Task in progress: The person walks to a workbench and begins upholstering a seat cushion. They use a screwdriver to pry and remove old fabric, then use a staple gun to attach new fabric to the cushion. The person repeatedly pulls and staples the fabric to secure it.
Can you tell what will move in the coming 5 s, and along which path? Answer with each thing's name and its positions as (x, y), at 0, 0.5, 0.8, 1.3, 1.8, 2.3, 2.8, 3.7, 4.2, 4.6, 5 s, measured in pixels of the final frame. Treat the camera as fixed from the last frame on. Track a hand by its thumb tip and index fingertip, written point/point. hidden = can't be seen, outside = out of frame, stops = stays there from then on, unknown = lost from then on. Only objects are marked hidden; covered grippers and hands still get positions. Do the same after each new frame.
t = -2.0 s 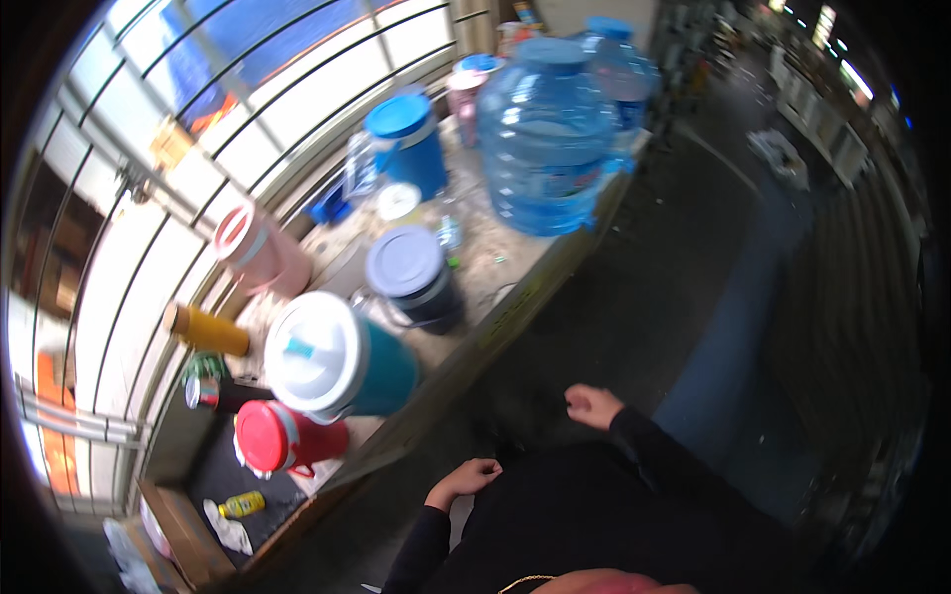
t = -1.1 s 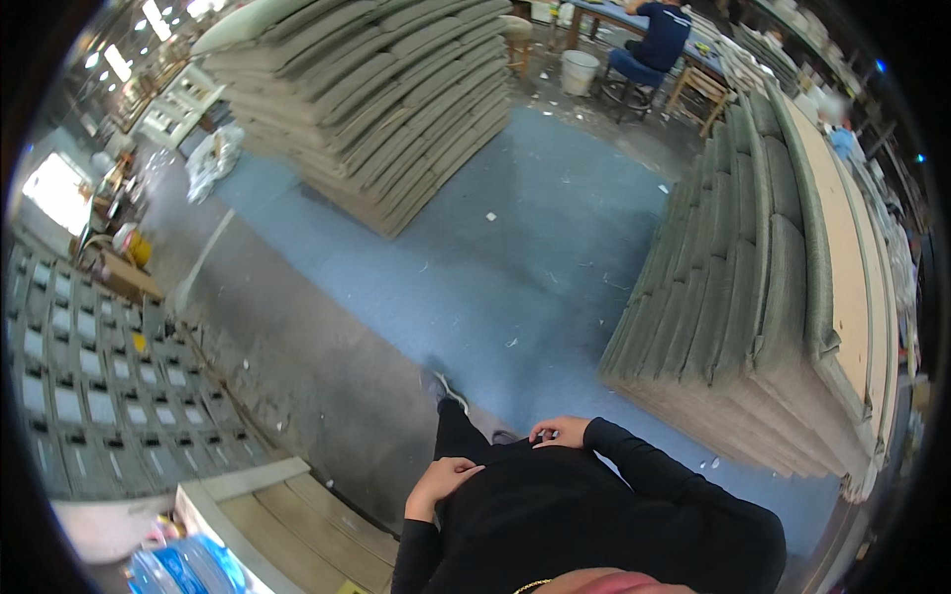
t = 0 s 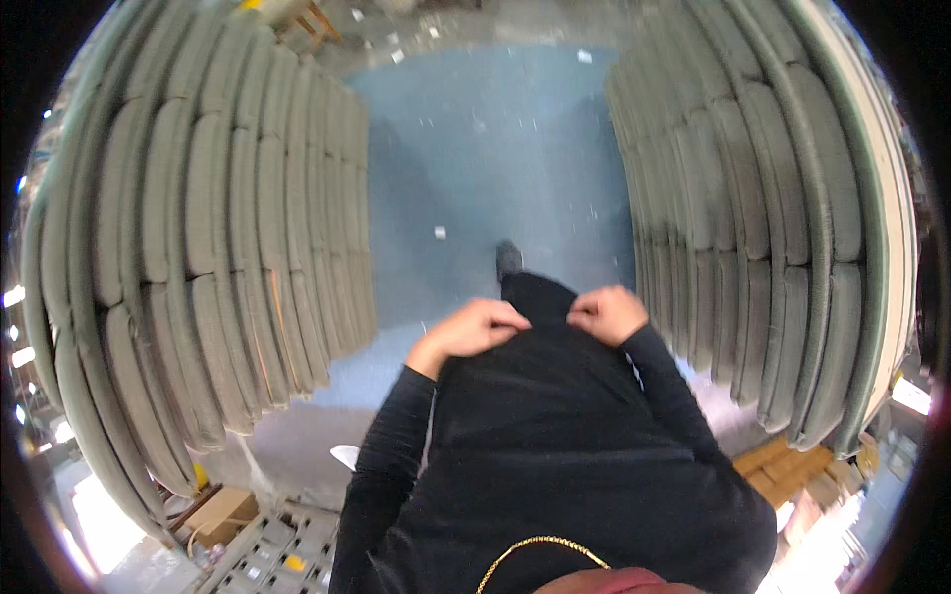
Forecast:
left hand: (515, 334)/(525, 327) (438, 176)/(455, 171) (382, 76)/(396, 78) outside outside outside outside outside outside outside outside
right hand: (572, 319)/(575, 314) (534, 146)/(536, 147) (513, 101)/(516, 107) outside/(447, 1) outside outside outside outside outside outside outside

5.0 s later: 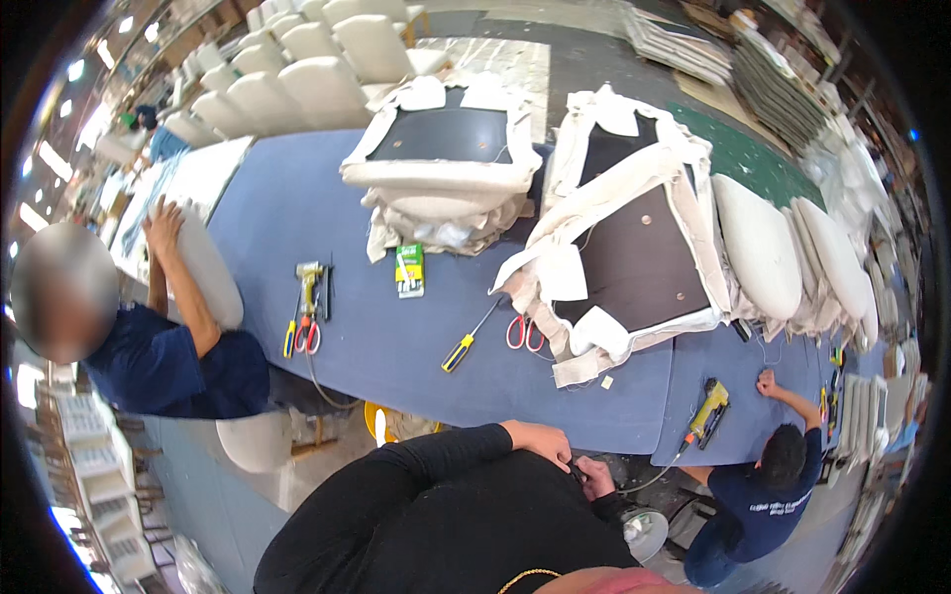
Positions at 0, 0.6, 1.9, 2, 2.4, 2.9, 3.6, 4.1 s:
left hand: (566, 474)/(554, 460) (579, 463)/(571, 455) (581, 466)/(567, 458) (582, 465)/(569, 457) (443, 428)/(435, 428) (444, 529)/(447, 531) (436, 541)/(437, 534) (437, 530)/(444, 517)
right hand: (582, 461)/(577, 470) (575, 447)/(575, 456) (590, 508)/(591, 508) (591, 504)/(592, 504) (605, 489)/(606, 488) (610, 485)/(612, 484) (604, 507)/(607, 506) (695, 456)/(695, 443)

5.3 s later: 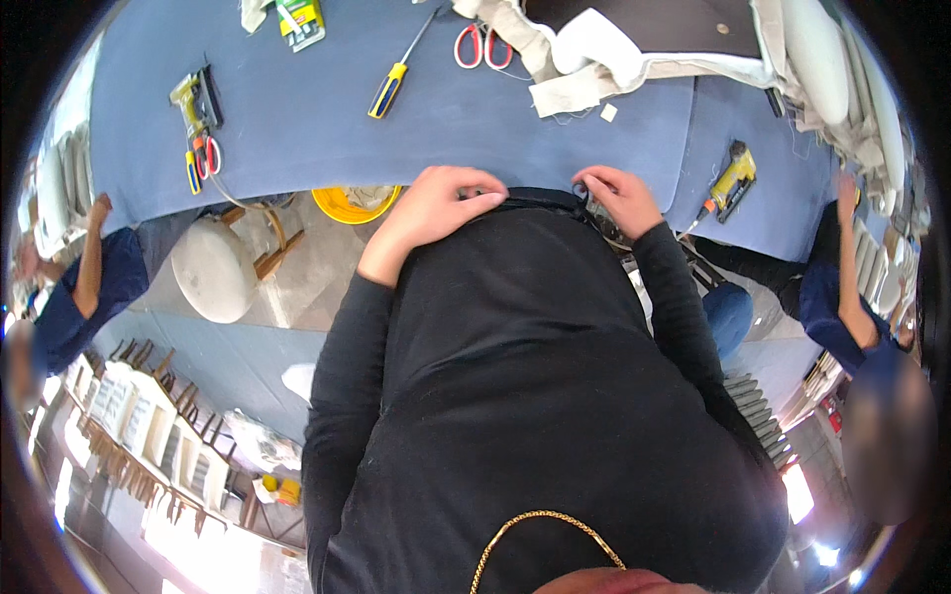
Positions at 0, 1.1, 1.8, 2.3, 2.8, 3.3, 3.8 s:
left hand: (497, 199)/(496, 191) (576, 226)/(557, 212) (559, 234)/(540, 224) (561, 230)/(535, 215) (554, 234)/(534, 224) (541, 216)/(543, 211) (569, 231)/(552, 225)
right hand: (586, 176)/(580, 183) (565, 203)/(576, 218) (588, 205)/(587, 218) (570, 196)/(563, 214) (588, 196)/(586, 205) (592, 186)/(592, 185) (578, 209)/(578, 219)

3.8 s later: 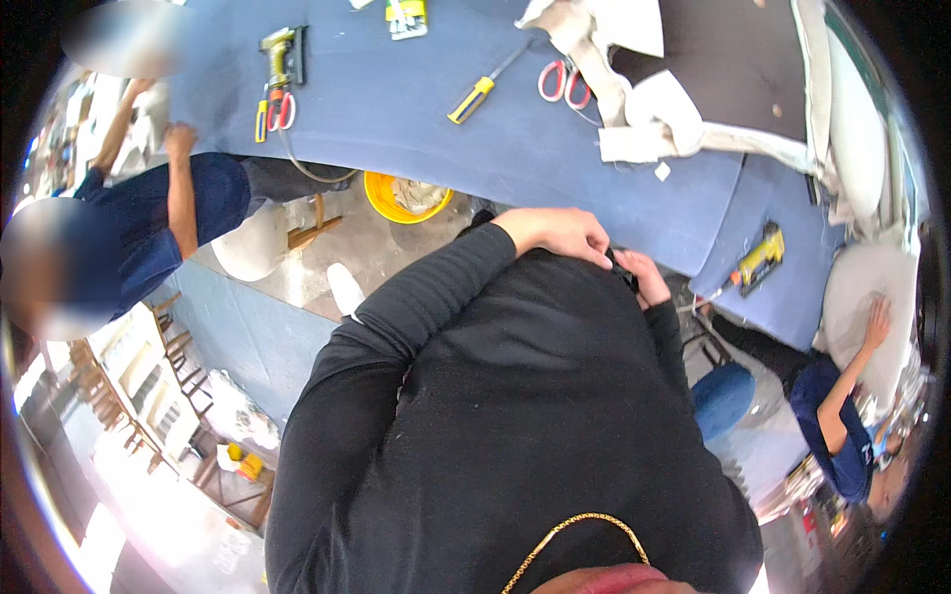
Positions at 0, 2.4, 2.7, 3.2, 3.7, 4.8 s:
left hand: (608, 269)/(592, 261) (379, 115)/(378, 115) (334, 106)/(326, 110) (322, 107)/(322, 110) (352, 219)/(352, 216) (508, 8)/(501, 4)
right hand: (618, 253)/(615, 262) (648, 245)/(663, 218) (642, 236)/(665, 208) (626, 231)/(670, 203) (638, 227)/(685, 196) (592, 240)/(654, 216)

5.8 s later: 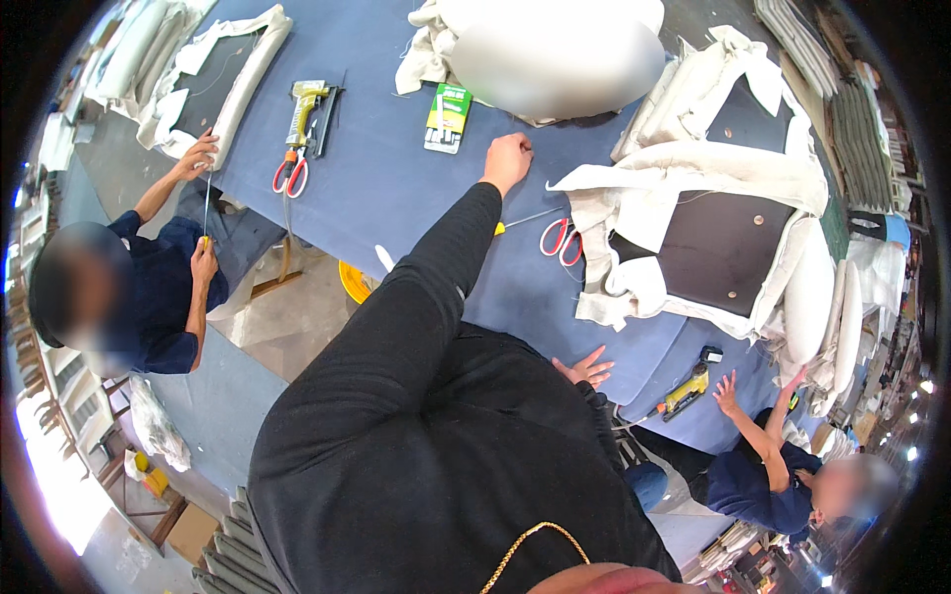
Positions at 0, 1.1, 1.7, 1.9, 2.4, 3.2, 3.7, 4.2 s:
left hand: (530, 152)/(526, 146) (403, 284)/(401, 268) (375, 344)/(377, 320) (359, 315)/(357, 298) (423, 227)/(420, 213) (382, 120)/(376, 124) (410, 267)/(412, 258) (368, 331)/(364, 325)
right hand: (548, 361)/(606, 347) (568, 345)/(624, 338) (558, 339)/(614, 335) (556, 341)/(609, 335) (555, 348)/(610, 339) (558, 367)/(609, 350) (558, 352)/(607, 342) (688, 284)/(683, 277)

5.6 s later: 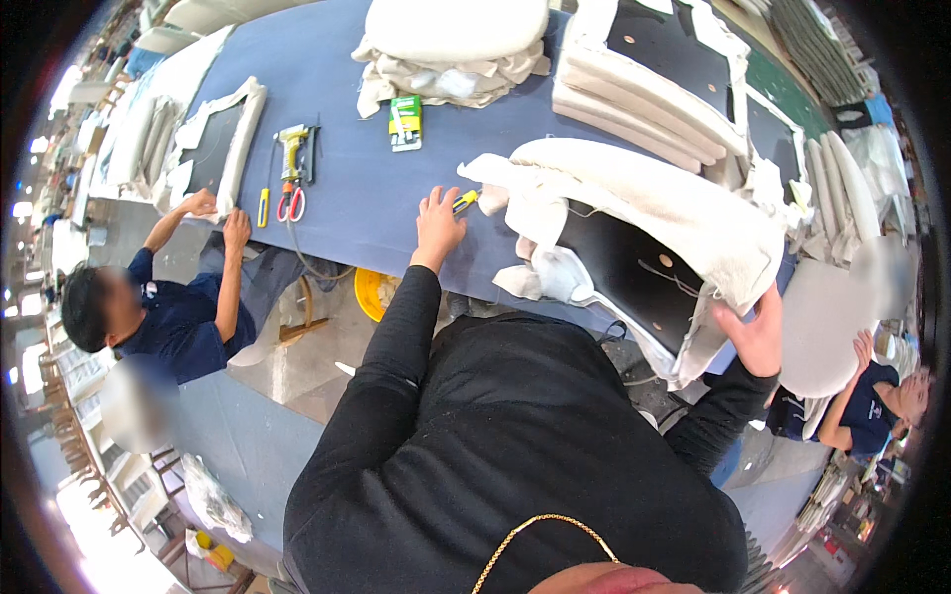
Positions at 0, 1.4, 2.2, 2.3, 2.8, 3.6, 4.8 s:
yellow-handled screwdriver: (467, 200) (564, 204) (543, 190) (573, 199) (614, 212) (625, 212) (615, 208)
seat cushion with black base and loose beige fabric: (639, 252) (590, 198) (586, 199) (588, 194) (598, 195) (602, 184) (593, 186)
left hand: (461, 214)/(453, 190) (556, 236)/(550, 192) (532, 213)/(532, 184) (559, 221)/(568, 200) (598, 229)/(617, 223) (601, 219)/(628, 225) (598, 241)/(613, 227)
right hand: (727, 290)/(750, 237) (665, 101)/(656, 62) (665, 111)/(661, 65) (664, 110)/(663, 63) (684, 127)/(689, 75) (691, 121)/(686, 78) (683, 106)/(673, 71)

